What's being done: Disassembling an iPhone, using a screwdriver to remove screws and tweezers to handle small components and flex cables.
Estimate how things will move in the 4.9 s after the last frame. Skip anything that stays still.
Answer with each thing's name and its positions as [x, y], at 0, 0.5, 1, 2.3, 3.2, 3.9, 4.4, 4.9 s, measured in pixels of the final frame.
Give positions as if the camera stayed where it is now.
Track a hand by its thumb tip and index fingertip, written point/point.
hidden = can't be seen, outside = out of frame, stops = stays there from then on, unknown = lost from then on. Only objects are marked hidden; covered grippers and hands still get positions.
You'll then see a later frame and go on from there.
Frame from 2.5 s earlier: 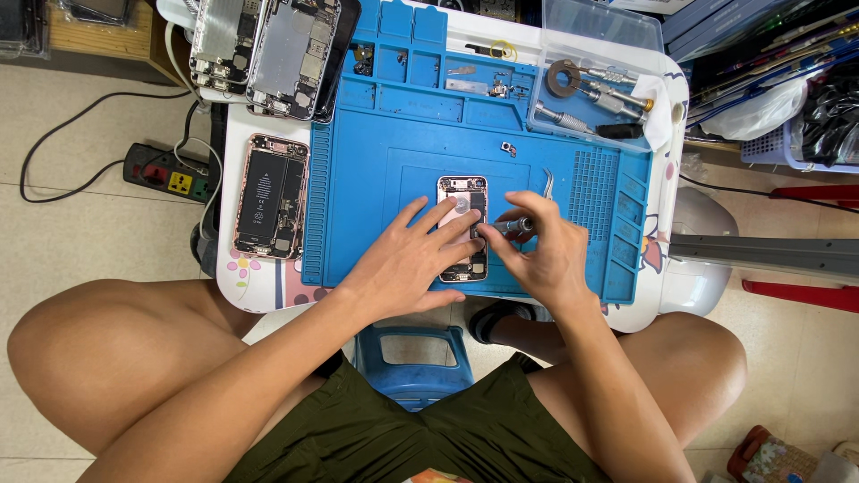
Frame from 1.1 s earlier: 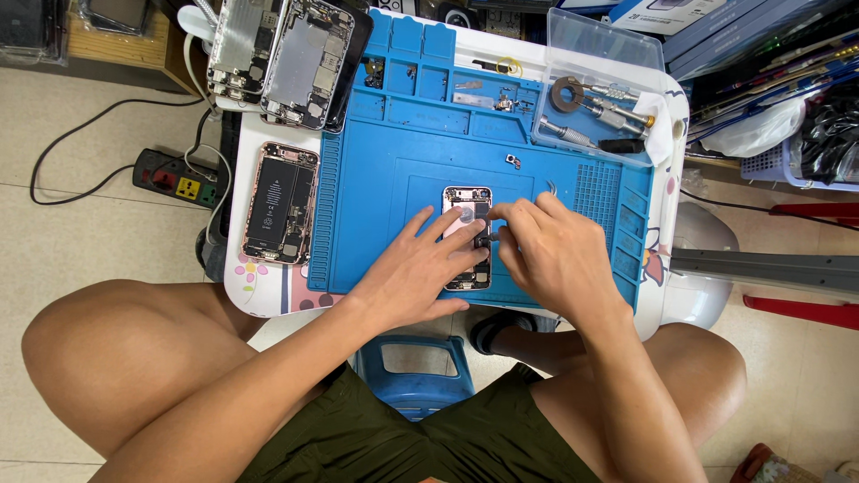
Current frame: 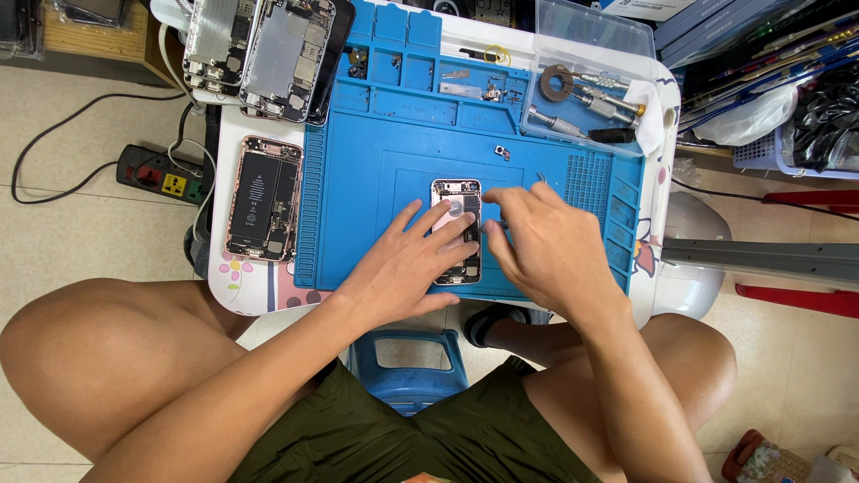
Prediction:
blue precision screwdriver: hidden hidden [482, 231] hidden hidden [515, 229] [564, 201] [511, 212]
left hand: [455, 303]/[475, 249] [456, 302]/[474, 249] [456, 301]/[472, 250] [459, 302]/[475, 249] [450, 305]/[463, 242] [466, 300]/[469, 240] [463, 288]/[465, 241] [464, 284]/[468, 239]
right hand: [492, 217]/[488, 204] [491, 225]/[484, 211] [493, 226]/[495, 231] [495, 221]/[496, 224] [484, 223]/[487, 216] [507, 227]/[504, 215] [566, 204]/[576, 199] [490, 232]/[498, 204]

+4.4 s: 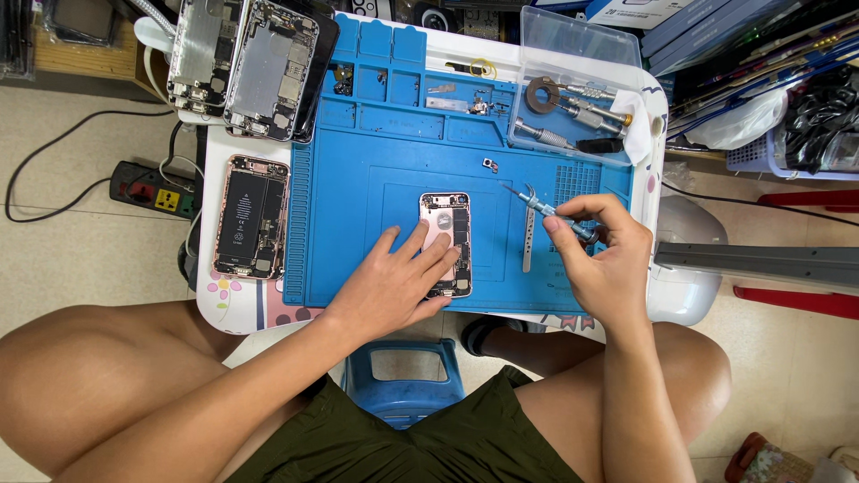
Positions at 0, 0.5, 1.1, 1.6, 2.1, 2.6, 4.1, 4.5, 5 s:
opened pink iPhone housing without battery: [446, 244] [447, 245] [447, 245] [448, 247] [449, 246] [450, 247] [449, 247] [448, 251] [457, 272]
blue precision screwdriver: [550, 213] [498, 224] [487, 222] [488, 225] [504, 214] [482, 222] [483, 216] [481, 220] [503, 243]
left hand: [453, 302]/[454, 253] [454, 298]/[457, 251] [460, 287]/[434, 219] [451, 268]/[438, 210] [463, 254]/[451, 204] [462, 255]/[452, 203] [451, 253]/[449, 186] [451, 258]/[444, 197] [459, 229]/[474, 217]
right hand: [552, 217]/[562, 211] [478, 244]/[487, 216] [461, 247]/[478, 214] [461, 249]/[476, 213] [488, 221]/[482, 207] [469, 226]/[463, 204] [465, 216]/[467, 202] [463, 219]/[479, 227] [476, 234]/[480, 265]

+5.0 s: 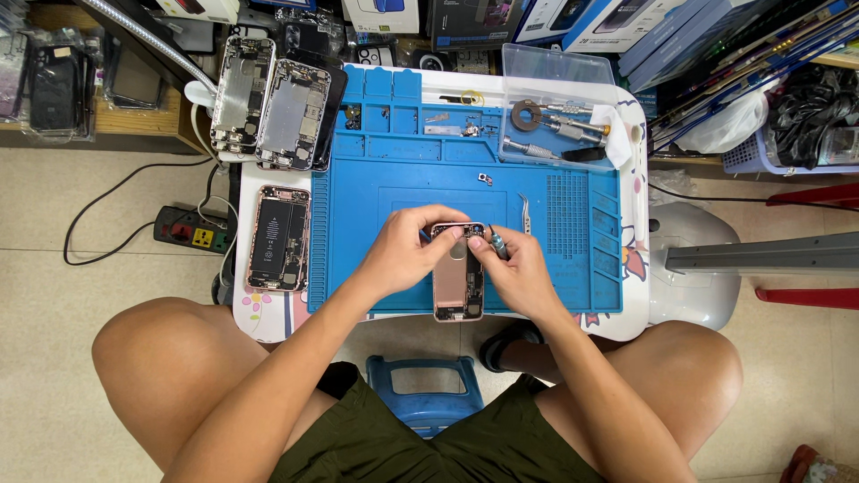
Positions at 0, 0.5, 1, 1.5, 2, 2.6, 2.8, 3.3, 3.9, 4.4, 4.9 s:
blue precision screwdriver: [498, 244] [500, 254] [499, 258] [512, 255] [508, 260] [498, 257] [497, 238] [494, 224] [477, 228] [573, 145] [562, 144]
left hand: [457, 232]/[469, 222] [464, 246]/[472, 237] [465, 247]/[474, 240] [467, 246]/[476, 233] [467, 248]/[477, 240] [460, 240]/[471, 238] [461, 229]/[467, 221] [479, 284]/[463, 236] [476, 291]/[457, 237] [477, 290]/[465, 239] [475, 290]/[468, 237]
right hand: [473, 238]/[479, 266] [473, 248]/[480, 277] [473, 252]/[481, 279] [481, 250]/[484, 273] [477, 253]/[480, 277] [472, 247]/[474, 273] [472, 236]/[472, 258] [474, 224]/[481, 249] [471, 232]/[485, 255] [579, 152]/[577, 148] [582, 133]/[581, 131]

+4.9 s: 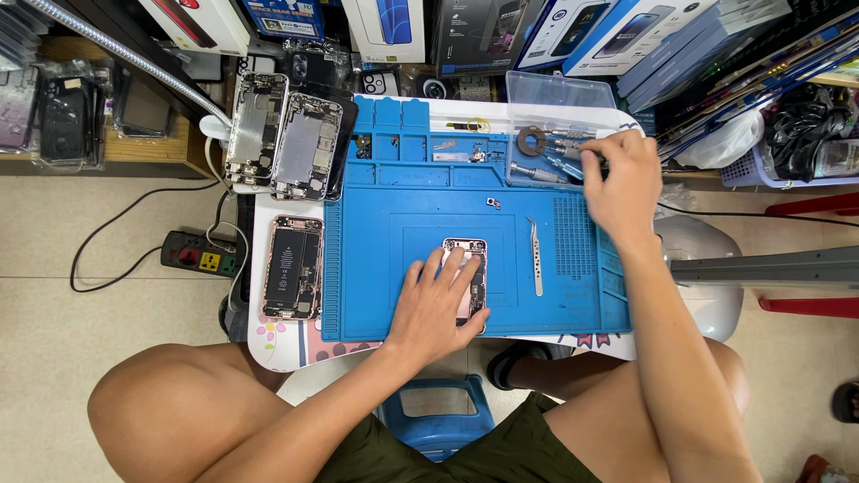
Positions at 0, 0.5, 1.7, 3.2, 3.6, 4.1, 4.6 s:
silver precision screwdriver: [572, 136] [572, 136] [644, 132] [540, 256] [541, 251] stops
left hand: [486, 313]/[478, 260] [485, 314]/[477, 263] [486, 311]/[476, 263] [471, 258]/[471, 252] stops
right hand: [586, 157]/[585, 155] [599, 147]/[594, 145] [677, 116]/[630, 127] [531, 241]/[528, 247] [522, 238]/[518, 245] stops

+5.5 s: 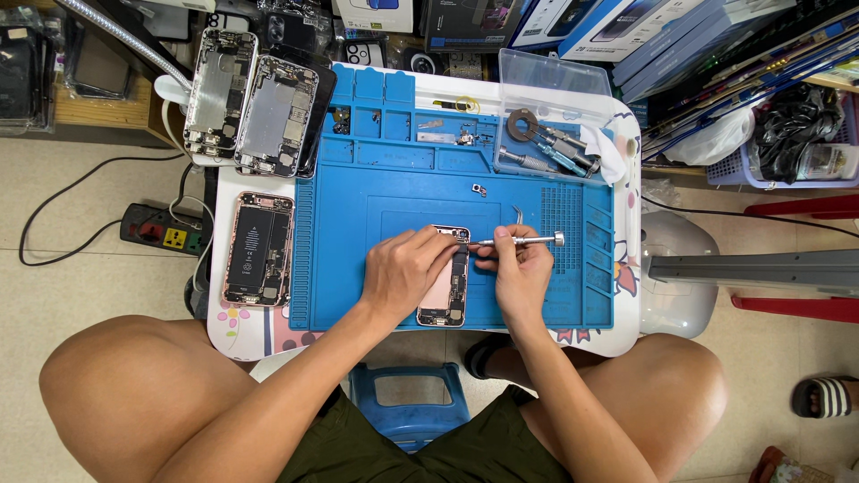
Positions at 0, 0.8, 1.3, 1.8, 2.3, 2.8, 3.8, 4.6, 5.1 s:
silver precision screwdriver: [518, 240] [518, 240] [518, 240] [530, 220] [505, 219] [497, 214] [486, 221] [481, 226] [479, 223]
left hand: [455, 242]/[454, 245] [456, 243]/[454, 244] [459, 245]/[454, 241] [465, 266]/[455, 249] [472, 290]/[451, 241] stops
right hand: [501, 228]/[496, 235] [500, 226]/[495, 234] [501, 225]/[496, 233] [508, 209]/[498, 215] [470, 221]/[477, 226] [466, 216]/[475, 224] [458, 225]/[467, 228] [452, 227]/[495, 194] [491, 223]/[497, 201]

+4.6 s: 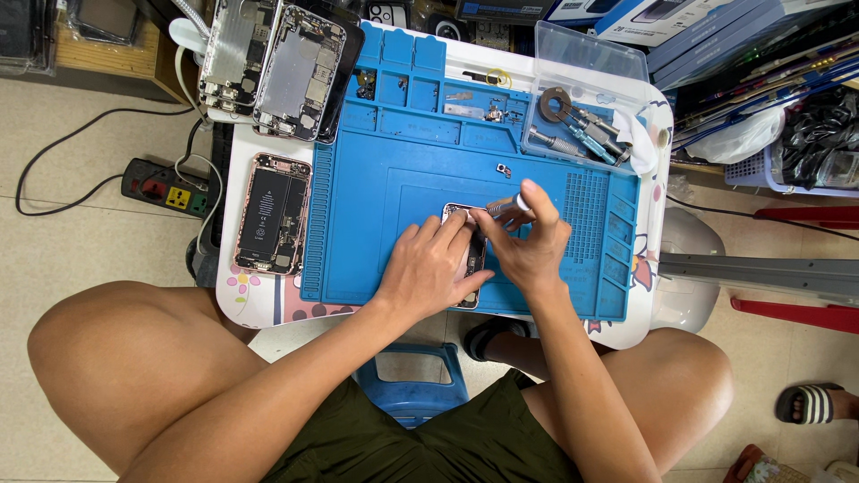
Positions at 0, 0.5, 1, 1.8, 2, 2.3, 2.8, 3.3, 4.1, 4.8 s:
silver precision screwdriver: [505, 209] [505, 206] [501, 204] [501, 200] [503, 201] [506, 202] [502, 203] [502, 205] [606, 198] [653, 120]
right hand: [473, 208]/[524, 177] [518, 207]/[528, 184] [507, 199]/[509, 175] [510, 190]/[513, 164] [500, 192]/[512, 168] [504, 195]/[512, 178] [508, 191]/[505, 176] [507, 192]/[512, 178] [647, 185]/[666, 179] [662, 132]/[668, 118]

